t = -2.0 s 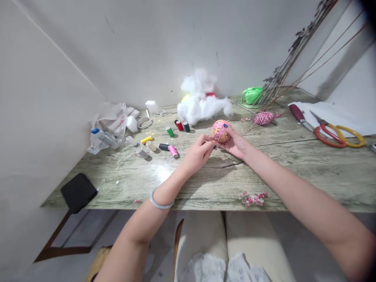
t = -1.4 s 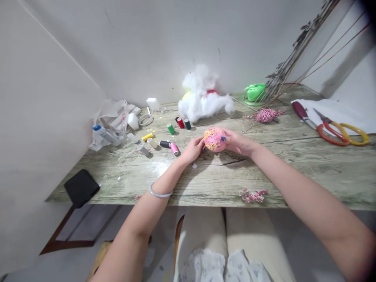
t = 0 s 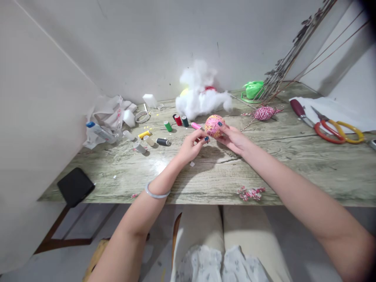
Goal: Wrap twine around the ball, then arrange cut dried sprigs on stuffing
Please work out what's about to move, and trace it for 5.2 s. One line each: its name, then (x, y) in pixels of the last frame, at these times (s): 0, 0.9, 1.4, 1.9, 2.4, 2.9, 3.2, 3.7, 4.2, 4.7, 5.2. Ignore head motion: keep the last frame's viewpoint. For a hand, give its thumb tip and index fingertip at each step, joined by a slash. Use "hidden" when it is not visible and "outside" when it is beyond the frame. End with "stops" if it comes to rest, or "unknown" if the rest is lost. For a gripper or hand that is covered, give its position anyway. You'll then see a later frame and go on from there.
pink and yellow twine-wrapped ball: (214, 127) (208, 144) (213, 134) (218, 124) (211, 132) (209, 143) (213, 135) (217, 124) (215, 128) (210, 148) (214, 133)
left hand: (207, 139)/(208, 142) (198, 135)/(199, 138) (200, 134)/(201, 137) (204, 140)/(206, 142) (202, 139)/(205, 142) (195, 133)/(196, 135) (197, 132)/(197, 135) (204, 138)/(206, 142) (203, 140)/(206, 142) (197, 135)/(199, 137) (199, 136)/(201, 138)
right hand: (216, 125)/(216, 125) (209, 155)/(204, 136) (212, 143)/(211, 127) (218, 123)/(218, 122) (215, 132)/(208, 129) (211, 152)/(205, 130) (212, 144)/(209, 128) (212, 132)/(217, 120) (219, 125)/(213, 124) (211, 158)/(206, 133) (211, 141)/(213, 126)

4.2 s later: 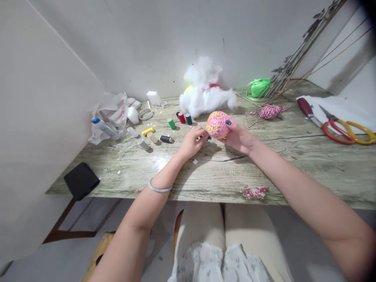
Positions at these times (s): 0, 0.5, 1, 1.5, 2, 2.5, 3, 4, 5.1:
pink and yellow twine-wrapped ball: (219, 125) (213, 145) (218, 131) (218, 123) (216, 129) (208, 148) (214, 138) (219, 122) (227, 126)
left hand: (206, 138)/(210, 139) (200, 132)/(202, 135) (202, 133)/(204, 136) (206, 139)/(209, 141) (204, 138)/(208, 141) (199, 132)/(201, 135) (200, 130)/(201, 133) (210, 139)/(211, 142) (204, 132)/(202, 135)
right hand: (224, 122)/(217, 121) (214, 156)/(209, 131) (214, 139)/(217, 123) (220, 124)/(219, 118) (221, 126)/(212, 125) (211, 158)/(206, 139) (214, 145)/(214, 131) (222, 120)/(222, 119) (232, 115)/(221, 120)

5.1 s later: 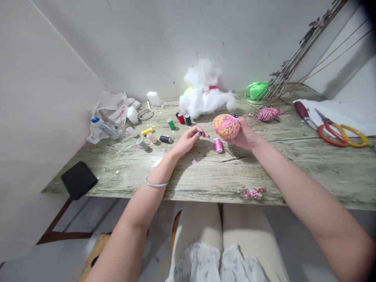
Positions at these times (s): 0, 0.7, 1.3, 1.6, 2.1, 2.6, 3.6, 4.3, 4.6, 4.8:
pink and yellow twine-wrapped ball: (226, 127) (221, 143) (221, 128) (223, 122) (218, 124) (216, 126) (217, 131) stops
left hand: (204, 132)/(202, 136) (202, 129)/(199, 134) (204, 129)/(202, 133) (211, 138)/(208, 140) (215, 142)/(210, 146) (215, 141)/(209, 146) (213, 140)/(209, 145) stops
right hand: (231, 116)/(221, 121) (222, 140)/(215, 136) (218, 134)/(221, 121) (221, 125)/(226, 116) (222, 120)/(221, 119) (222, 122)/(221, 113) (213, 138)/(213, 124) (213, 135)/(216, 121) (219, 127)/(215, 122) (220, 125)/(219, 115)

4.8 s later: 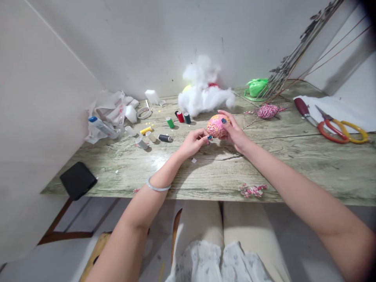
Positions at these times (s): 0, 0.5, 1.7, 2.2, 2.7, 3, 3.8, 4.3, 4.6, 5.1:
right hand: (220, 123)/(218, 113) (219, 123)/(215, 118) (216, 127)/(215, 119) (227, 115)/(215, 115) (212, 134)/(215, 114) (208, 139)/(216, 116) (221, 120)/(213, 120) (224, 116)/(214, 122) (224, 117)/(215, 121) (225, 124)/(214, 128)

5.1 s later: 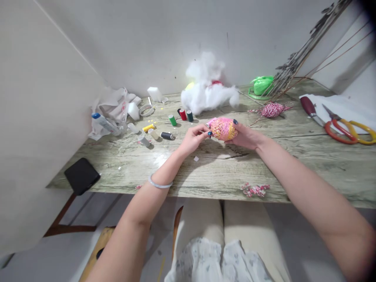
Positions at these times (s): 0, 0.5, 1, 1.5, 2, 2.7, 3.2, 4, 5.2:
pink and yellow twine-wrapped ball: (223, 129) (221, 123) (221, 122) (220, 126) (219, 126) (216, 135) (212, 141) (219, 129) (242, 113)
left hand: (214, 133)/(210, 137) (210, 133)/(210, 136) (212, 136)/(214, 140) (215, 140)/(218, 143) (215, 138)/(218, 140) (214, 134)/(211, 138) (207, 130)/(205, 133) (195, 120)/(195, 125) (186, 126)/(185, 131)
right hand: (229, 122)/(217, 126) (225, 122)/(218, 119) (221, 125)/(225, 114) (218, 127)/(226, 118) (215, 131)/(219, 120) (214, 141)/(212, 126) (213, 149)/(205, 132) (222, 128)/(214, 122) (236, 113)/(242, 97)

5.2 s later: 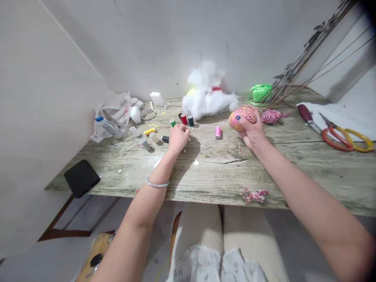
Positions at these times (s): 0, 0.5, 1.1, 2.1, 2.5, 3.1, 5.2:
pink and yellow twine-wrapped ball: (242, 119) (224, 132) (203, 140) (198, 155) (194, 153) (193, 153) (205, 153)
left hand: (187, 131)/(186, 135) (201, 124)/(206, 133) (203, 148)/(216, 134) (205, 150)/(213, 152) (200, 146)/(209, 148) (198, 144)/(208, 151) (211, 149)/(217, 140)
right hand: (236, 119)/(242, 104) (217, 140)/(221, 119) (207, 151)/(200, 151) (217, 139)/(214, 145) (228, 124)/(226, 132) (227, 125)/(229, 109) (330, 132)/(350, 139)

